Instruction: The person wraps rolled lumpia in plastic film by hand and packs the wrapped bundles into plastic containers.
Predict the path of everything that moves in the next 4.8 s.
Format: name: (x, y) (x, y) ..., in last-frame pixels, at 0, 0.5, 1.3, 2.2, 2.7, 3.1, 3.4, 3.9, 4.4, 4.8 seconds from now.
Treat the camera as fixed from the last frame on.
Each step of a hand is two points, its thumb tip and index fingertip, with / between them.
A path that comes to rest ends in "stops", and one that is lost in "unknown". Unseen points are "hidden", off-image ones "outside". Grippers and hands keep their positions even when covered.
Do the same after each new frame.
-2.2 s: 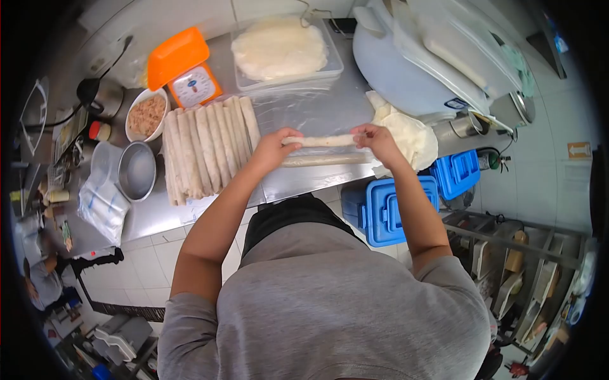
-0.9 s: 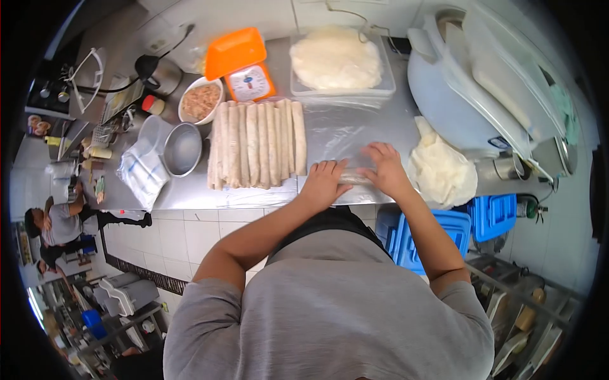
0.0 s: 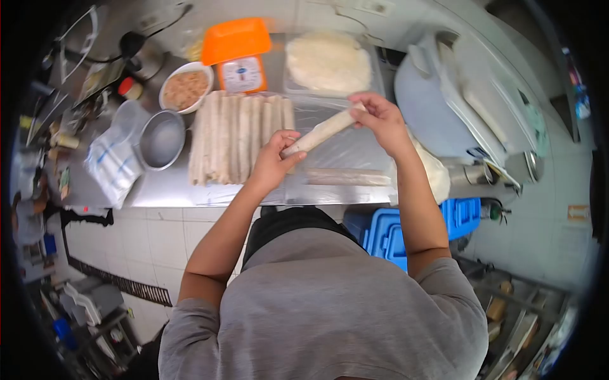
long lumpia roll: (347, 180) (347, 180) (401, 188) (539, 83) (521, 93) (516, 85) (518, 82) hidden hidden hidden
long lumpia roll: (347, 173) (347, 173) (404, 181) (540, 79) (522, 91) (517, 84) (519, 80) hidden hidden hidden
long lumpia roll: (324, 130) (353, 164) (353, 170) (527, 67) (484, 85) (478, 80) (478, 75) hidden hidden hidden
clear plastic film sheet: (344, 152) (358, 148) (371, 179) (532, 74) (499, 87) (494, 82) (495, 78) hidden hidden hidden
left hand: (304, 156)/(299, 138) (330, 158)/(333, 148) (328, 194)/(336, 178) (306, 136)/(305, 133) (398, 97)/(402, 84) (499, 101)/(506, 97) (497, 95)/(504, 94) (482, 105)/(491, 80) (156, 141)/(150, 135) (130, 172)/(128, 169)
right hand: (352, 111)/(349, 100) (373, 149)/(371, 144) (372, 191)/(367, 173) (541, 85)/(541, 78) (499, 101)/(491, 90) (490, 95)/(483, 85) (486, 92)/(480, 76) (543, 68)/(540, 54) (415, 148)/(413, 137) (296, 142)/(295, 130)

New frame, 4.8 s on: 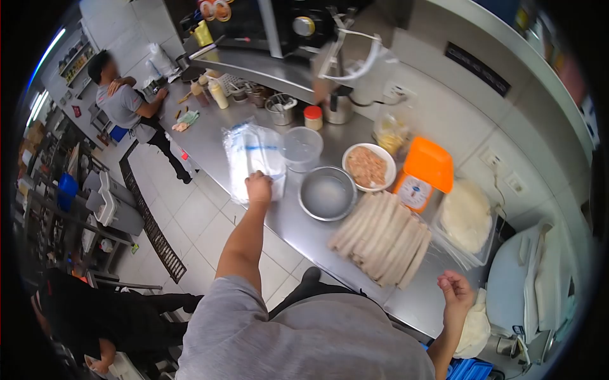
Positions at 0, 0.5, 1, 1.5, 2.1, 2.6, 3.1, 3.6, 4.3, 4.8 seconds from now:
clear plastic film sheet: hidden (251, 165) (242, 161) (307, 200) (423, 302) (444, 277) (451, 284) (446, 291) (453, 293) (456, 294)
clear plastic film sheet: hidden (265, 167) (263, 164) (328, 207) (418, 299) (415, 147) (424, 155) stops
left hand: (271, 185)/(270, 180) (260, 176)/(248, 173) (252, 172)/(245, 164) (259, 166)/(252, 160) (430, 283)/(437, 275) (412, 122)/(400, 110) (419, 292)/(424, 285) (417, 323)/(418, 315) (419, 313)/(426, 302) (409, 304)/(412, 294)
right hand: (443, 282)/(446, 273) (267, 197)/(268, 188) (257, 176)/(262, 176) (374, 182)/(373, 192) (463, 290)/(463, 295) (466, 275)/(470, 277) (441, 289)/(454, 280) (461, 256)/(470, 250) (439, 310)/(450, 298) (423, 237)/(428, 230)

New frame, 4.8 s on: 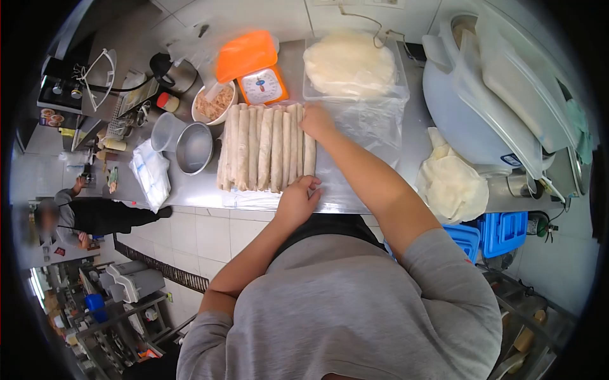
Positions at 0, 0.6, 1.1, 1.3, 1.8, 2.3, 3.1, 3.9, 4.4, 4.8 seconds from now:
clear plastic film sheet: hidden hidden hidden hidden hidden hidden (516, 283) (459, 256) (449, 259) (450, 256)
clear rectangular plastic container: (525, 84) (525, 84) (525, 84) (525, 84) (525, 84) (522, 78) (514, 289) (453, 259) stops
long lumpia roll: (309, 150) (365, 172) (361, 178) (361, 178) (364, 183) stops
left hand: (319, 194)/(316, 182) (340, 180)/(339, 167) (318, 201)/(318, 196) (316, 201)/(316, 193) (332, 184)/(334, 172) (365, 175)/(371, 154) (459, 239)/(474, 234) (400, 261)/(403, 251) (424, 257)/(423, 260) (423, 259)/(421, 261)
right hand: (302, 118)/(306, 107) (396, 165)/(400, 158) (396, 205)/(398, 198) (402, 198)/(404, 194) (396, 170)/(400, 165) (540, 118)/(548, 105) (470, 333)/(474, 331) (422, 264)/(429, 264) (444, 252)/(454, 250) (465, 259)/(472, 261)

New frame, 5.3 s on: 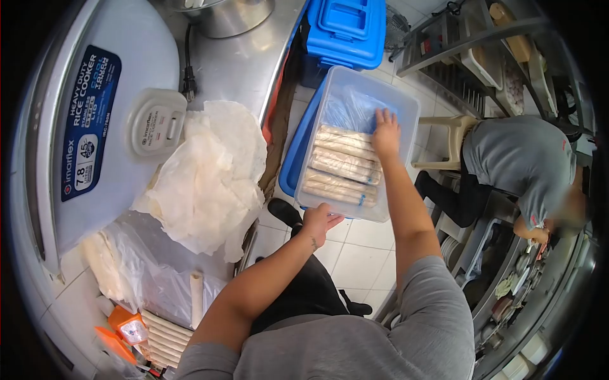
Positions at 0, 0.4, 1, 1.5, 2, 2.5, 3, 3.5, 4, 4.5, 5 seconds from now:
clear rectangular plastic container: (359, 143) (361, 145) (355, 150) (314, 257) stops
clear plastic film sheet: (162, 271) (162, 271) (162, 271) (180, 286) (182, 268) (169, 259) (173, 268) stops
long lumpia roll: (197, 299) (197, 299) (197, 299) (197, 299) (197, 299) (209, 266) (219, 245) (228, 218) stops
long lumpia roll: hidden hidden hidden hidden hidden hidden (170, 335) (171, 336) (162, 354) (186, 305) (189, 300)
left hand: (329, 205)/(335, 204) (329, 204)/(333, 205) (336, 220)/(334, 219) (173, 323)/(167, 317) (221, 335)/(219, 332) (182, 312)/(181, 311) (200, 325)/(192, 320) (176, 376)/(166, 378) (182, 363)/(169, 356) (189, 326)/(175, 317) (203, 323)/(189, 318)
right hand: (378, 122)/(379, 110) (358, 137)/(354, 123) (379, 144)/(377, 129) (192, 313)/(181, 313) (228, 305)/(222, 303) (189, 299)/(176, 298) (203, 304)/(191, 303) (155, 348)/(143, 342) (138, 366)/(128, 360) (167, 295)/(164, 287) (172, 276)/(172, 271)

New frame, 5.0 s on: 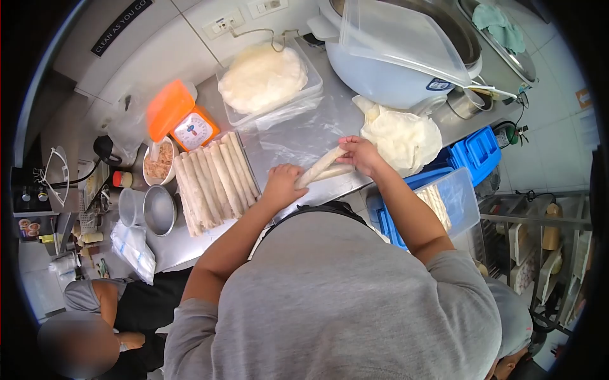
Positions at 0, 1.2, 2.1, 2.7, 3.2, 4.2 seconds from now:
clear plastic film sheet: (303, 141) (296, 146) (287, 155) (293, 150) (290, 145) (338, 185)
long lumpia roll: (332, 172) (309, 177) (301, 179) (314, 177) (300, 159) (337, 186)
long lumpia roll: (322, 164) (301, 173) (298, 172) (311, 170) (297, 153) (338, 184)
long lumpia roll: hidden (238, 167) (278, 140) (311, 163) (297, 147) (323, 183)
left hand: (305, 185)/(301, 171) (291, 176)/(288, 169) (265, 159)/(264, 143) (300, 187)/(298, 167) (273, 142)/(270, 136) (320, 191)/(325, 176)
right hand: (342, 143)/(339, 142) (319, 181)/(309, 165) (292, 126)/(289, 117) (335, 174)/(327, 152) (307, 123)/(301, 121) (357, 190)/(353, 178)

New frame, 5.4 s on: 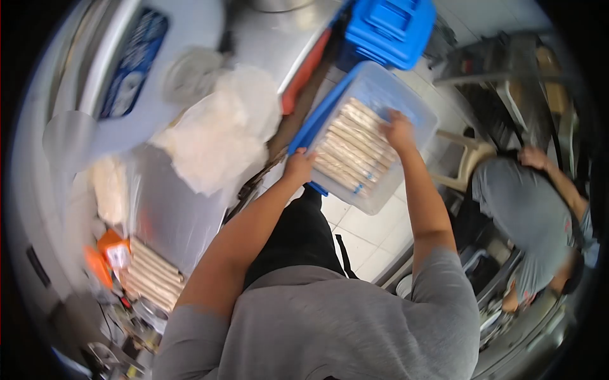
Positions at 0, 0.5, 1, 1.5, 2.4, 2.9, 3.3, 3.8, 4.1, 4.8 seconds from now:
clear rectangular plastic container: (371, 138) (285, 224) stops
clear plastic film sheet: hidden hidden (97, 294) (102, 305) (169, 232) (159, 223) (163, 232) stops
long lumpia roll: hidden hidden hidden hidden hidden hidden (153, 264) (153, 265) (152, 267) (194, 223)
left hand: (316, 152)/(305, 150) (186, 263)/(181, 246) (147, 320)/(145, 314) (136, 329)/(122, 332) (136, 240)/(122, 236) (109, 224)/(112, 222) (189, 261)/(173, 251) (152, 298)/(150, 301) (146, 298)/(145, 300) (188, 258)/(176, 249)
right hand: (383, 125)/(389, 112) (199, 201)/(185, 185) (102, 294)/(96, 297) (100, 316)/(99, 315) (169, 232)/(150, 219) (168, 233)/(149, 221) (173, 231)/(157, 217) (140, 282)/(131, 276) (135, 284)/(128, 275) (180, 225)/(173, 214)

